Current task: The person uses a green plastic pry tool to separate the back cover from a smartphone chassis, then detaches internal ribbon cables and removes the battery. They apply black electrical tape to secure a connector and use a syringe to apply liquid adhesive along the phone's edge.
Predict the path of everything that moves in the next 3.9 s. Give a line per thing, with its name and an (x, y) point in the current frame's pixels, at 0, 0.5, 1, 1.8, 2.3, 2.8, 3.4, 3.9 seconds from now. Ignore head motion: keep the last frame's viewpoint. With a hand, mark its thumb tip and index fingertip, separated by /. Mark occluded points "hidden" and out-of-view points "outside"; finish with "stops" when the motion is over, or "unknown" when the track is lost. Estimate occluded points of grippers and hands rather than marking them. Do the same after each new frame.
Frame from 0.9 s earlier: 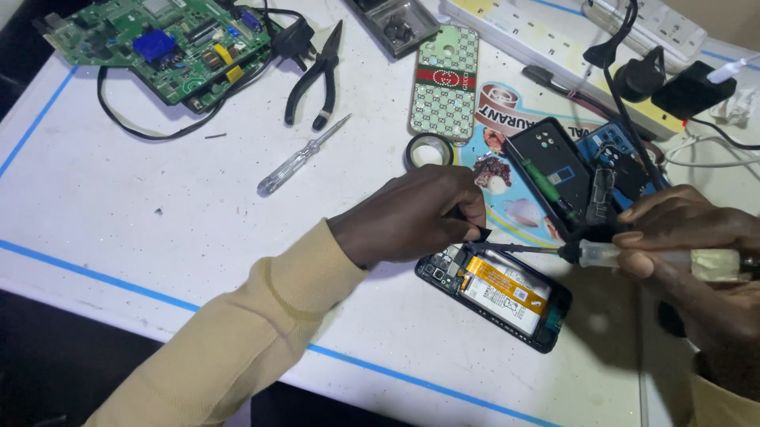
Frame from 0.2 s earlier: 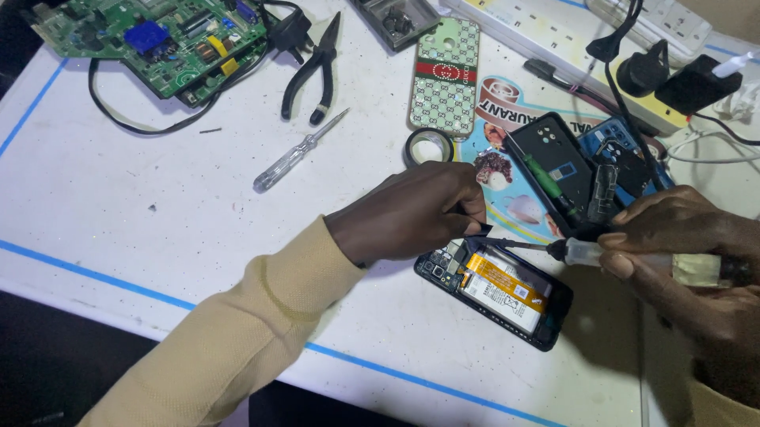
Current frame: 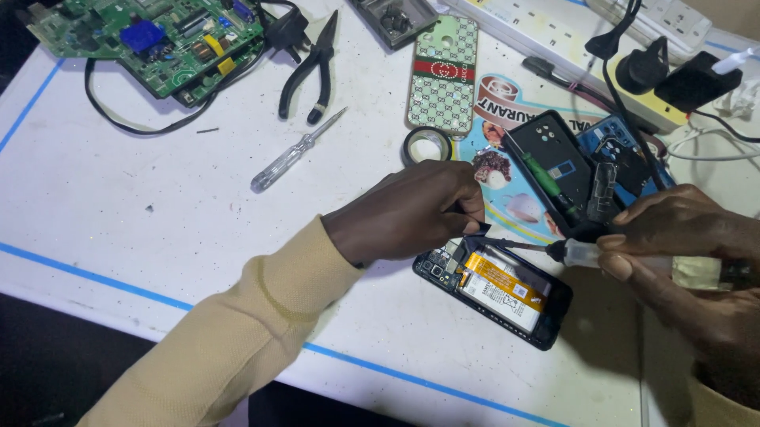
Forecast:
soldering iron with clear handle: (603, 255) (605, 259) (606, 261) (613, 262) (720, 210) (694, 141) outside outside
piece of black electrical tape: (481, 230) (481, 230) (481, 230) (481, 227) (480, 203) (475, 187) hidden hidden
left hand: (470, 222)/(474, 228) (470, 224)/(474, 227) (469, 223)/(472, 227) (471, 221)/(469, 226) (487, 245)/(471, 205) (503, 208)/(463, 195) (392, 162)/(419, 140) (405, 117)/(391, 106)
right hand: (611, 259)/(615, 241) (612, 262)/(616, 246) (612, 265)/(616, 249) (622, 261)/(625, 246) outside (643, 274)/(741, 176) outside outside

